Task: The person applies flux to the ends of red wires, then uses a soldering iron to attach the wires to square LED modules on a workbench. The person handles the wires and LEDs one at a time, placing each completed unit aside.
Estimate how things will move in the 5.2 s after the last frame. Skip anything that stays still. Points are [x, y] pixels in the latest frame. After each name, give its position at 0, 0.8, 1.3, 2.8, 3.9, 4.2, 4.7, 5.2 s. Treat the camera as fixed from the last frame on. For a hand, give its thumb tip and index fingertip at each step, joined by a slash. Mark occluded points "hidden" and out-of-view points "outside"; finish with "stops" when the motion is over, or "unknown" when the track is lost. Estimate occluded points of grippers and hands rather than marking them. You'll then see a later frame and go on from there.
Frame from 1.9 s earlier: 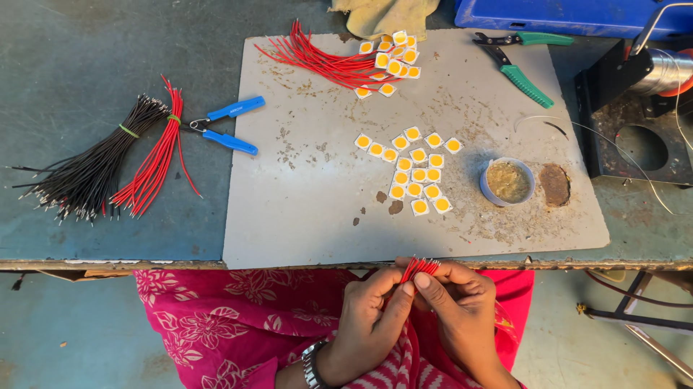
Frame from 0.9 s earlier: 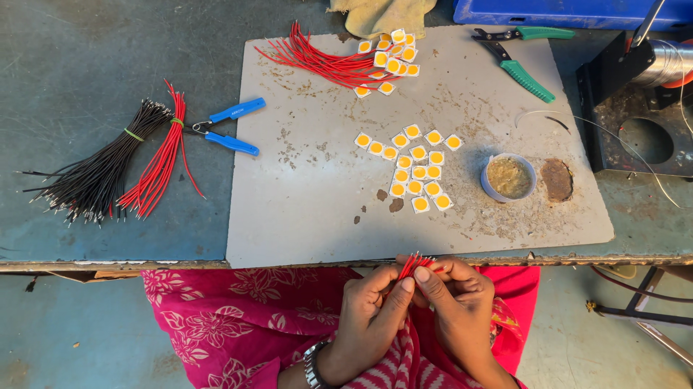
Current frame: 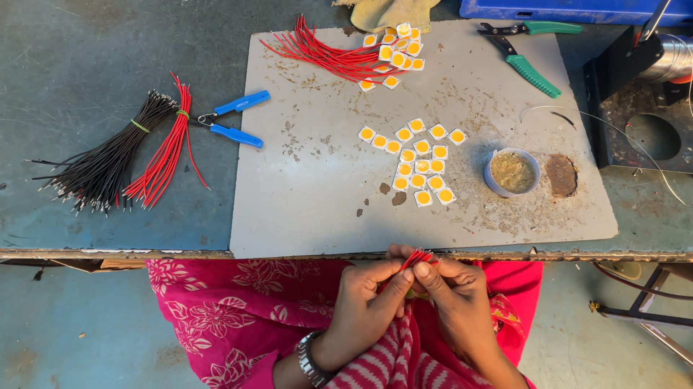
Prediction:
bunch of red wires: [416, 260] [413, 245] [410, 288] [363, 299] [363, 325] [372, 316] [379, 311] [384, 310]
small blue flux cup: [512, 173] [512, 173] [512, 173] [502, 179] [389, 296] [397, 294] stops
left hand: [410, 273]/[421, 274] [397, 261]/[402, 277] [397, 306]/[389, 311] [349, 307]/[342, 324] [346, 322]/[341, 340] [354, 313]/[354, 331] [363, 306]/[359, 323] [371, 307]/[362, 324]
right hand: [421, 268]/[406, 265] [410, 249]/[399, 243] [413, 289]/[399, 288] [470, 198]/[563, 131] [390, 313]/[468, 284] [399, 311]/[483, 284] [405, 301]/[496, 282] [405, 302]/[497, 291]

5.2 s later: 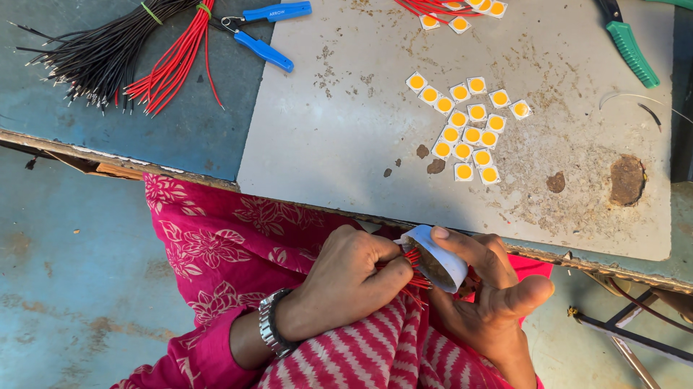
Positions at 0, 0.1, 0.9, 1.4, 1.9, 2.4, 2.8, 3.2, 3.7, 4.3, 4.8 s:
bunch of red wires: [414, 268] [413, 268] [418, 270] [402, 266] [396, 263] [416, 263] [423, 261] [411, 257] stops
small blue flux cup: [436, 257] [436, 257] [451, 251] [441, 259] [434, 260] [461, 251] [480, 249] [475, 253] [462, 256] [452, 255] [460, 254]
left hand: [402, 262]/[388, 276] [400, 263]/[386, 279] [409, 270]/[389, 282] [408, 267]/[385, 275] [408, 266]/[381, 273] [416, 266]/[385, 274] [421, 263]/[393, 273] [418, 256]/[397, 266] [421, 256]/[399, 263] [425, 261]/[395, 263] [416, 261]/[400, 262]
right hand: [429, 266]/[553, 277] [431, 267]/[554, 277] [444, 266]/[570, 253] [436, 273]/[563, 281] [426, 273]/[556, 279] [454, 267]/[591, 270] [464, 265]/[616, 271] [454, 263]/[613, 279] [439, 272]/[594, 282] [431, 274]/[581, 278] [438, 270]/[587, 274]

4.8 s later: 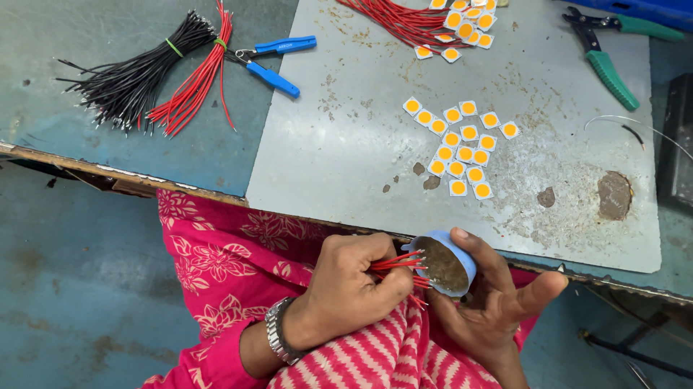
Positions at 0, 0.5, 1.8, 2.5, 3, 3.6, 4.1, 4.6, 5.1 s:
bunch of red wires: [394, 266] [390, 250] [391, 250] [389, 256] [386, 260] [386, 262] stops
small blue flux cup: [443, 264] [451, 259] [453, 260] [442, 266] [439, 269] [433, 270] [438, 268] [435, 269] [430, 269]
left hand: [400, 269]/[385, 270] [409, 251]/[400, 248] [399, 258]/[392, 262] [392, 266]/[380, 270] [387, 267]/[377, 270] [384, 270]/[372, 271] stops
right hand: [425, 281]/[555, 279] [433, 277]/[568, 273] [435, 277]/[571, 278] [426, 283]/[558, 286] [420, 283]/[553, 297] [417, 283]/[544, 296] [424, 282]/[553, 296] [421, 284]/[548, 294] [411, 285]/[540, 295]

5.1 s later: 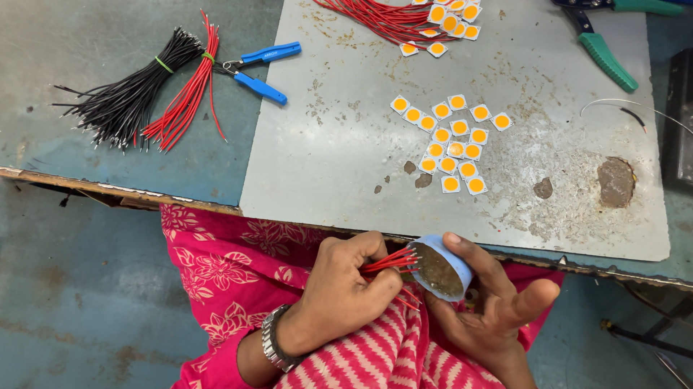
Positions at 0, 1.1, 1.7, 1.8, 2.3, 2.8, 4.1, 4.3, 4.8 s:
bunch of red wires: [390, 263] [383, 258] [380, 253] [377, 249] [377, 254] [385, 256] [366, 254] [356, 244] [354, 228]
small blue flux cup: [440, 267] [444, 262] [444, 260] [443, 261] [429, 259] [427, 259] [417, 256] stops
left hand: [389, 271]/[381, 272] [385, 268]/[376, 269] [386, 261]/[387, 250] [389, 257]/[388, 235] [392, 257]/[384, 234] [397, 260]/[390, 238] [390, 259]/[374, 238] [378, 251]/[364, 231] [370, 234]/[369, 231]
right hand: [423, 284]/[552, 287] [431, 278]/[558, 283] [430, 276]/[560, 280] [428, 276]/[561, 278] [411, 278]/[544, 274] [410, 278]/[538, 274] [401, 276]/[527, 268] [401, 275]/[524, 268] [409, 272]/[528, 259]

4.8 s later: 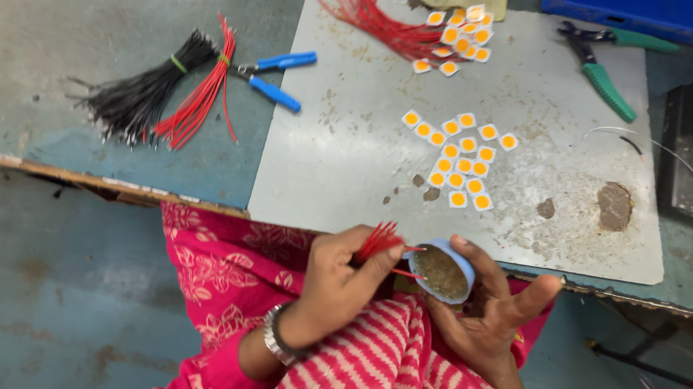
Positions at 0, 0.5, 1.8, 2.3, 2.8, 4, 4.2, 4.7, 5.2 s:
bunch of red wires: [378, 244] [174, 136] [344, 122] [354, 160] [356, 173] [356, 181] [346, 178] [340, 179] [341, 183]
small blue flux cup: [442, 271] [625, 239] [597, 180] stops
square yellow-and-white LED module: hidden hidden hidden [423, 190] [409, 192] [405, 200] stops
cluster of square LED modules: [462, 157] [462, 157] [466, 136] [466, 148] [461, 155] stops
left hand: [394, 251]/[392, 248] [152, 94]/[165, 110] [385, 129]/[383, 121] [381, 190]/[383, 177] [386, 203]/[386, 191] [380, 223]/[399, 202] [372, 221]/[391, 201] [372, 224]/[394, 203] [375, 218]/[390, 202]
right hand: [426, 290]/[552, 282] [576, 244]/[621, 225] [420, 190]/[409, 162] [436, 210]/[431, 189] [421, 215]/[425, 196] [564, 236]/[584, 224] outside outside outside

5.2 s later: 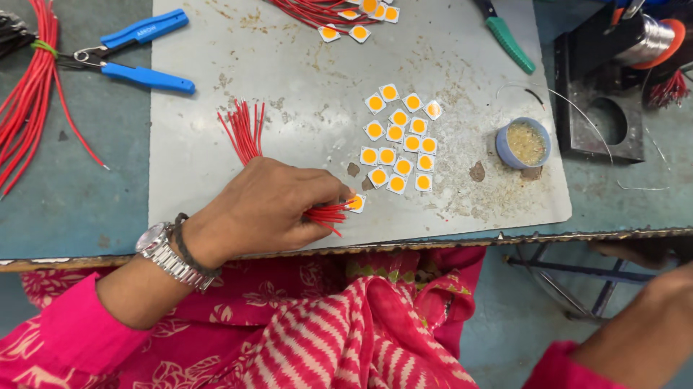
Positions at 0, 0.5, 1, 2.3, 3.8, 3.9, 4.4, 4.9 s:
bunch of red wires: [276, 192] [270, 188] [282, 188] [280, 190] [293, 189] stops
blue-handled soldering iron: outside [611, 247] [651, 248] [597, 236] [500, 229] [495, 228] [493, 228] [485, 227]
left hand: [324, 223]/[336, 201] [316, 232]/[336, 198] [330, 223]/[341, 198] [326, 228]/[340, 199] [336, 227]/[348, 194] stops
right hand: outside [641, 244]/[620, 239] [685, 251]/[642, 248] [630, 224]/[604, 231] [490, 214]/[488, 217] [484, 214]/[483, 215] [476, 211]/[482, 213] [465, 215]/[471, 212]

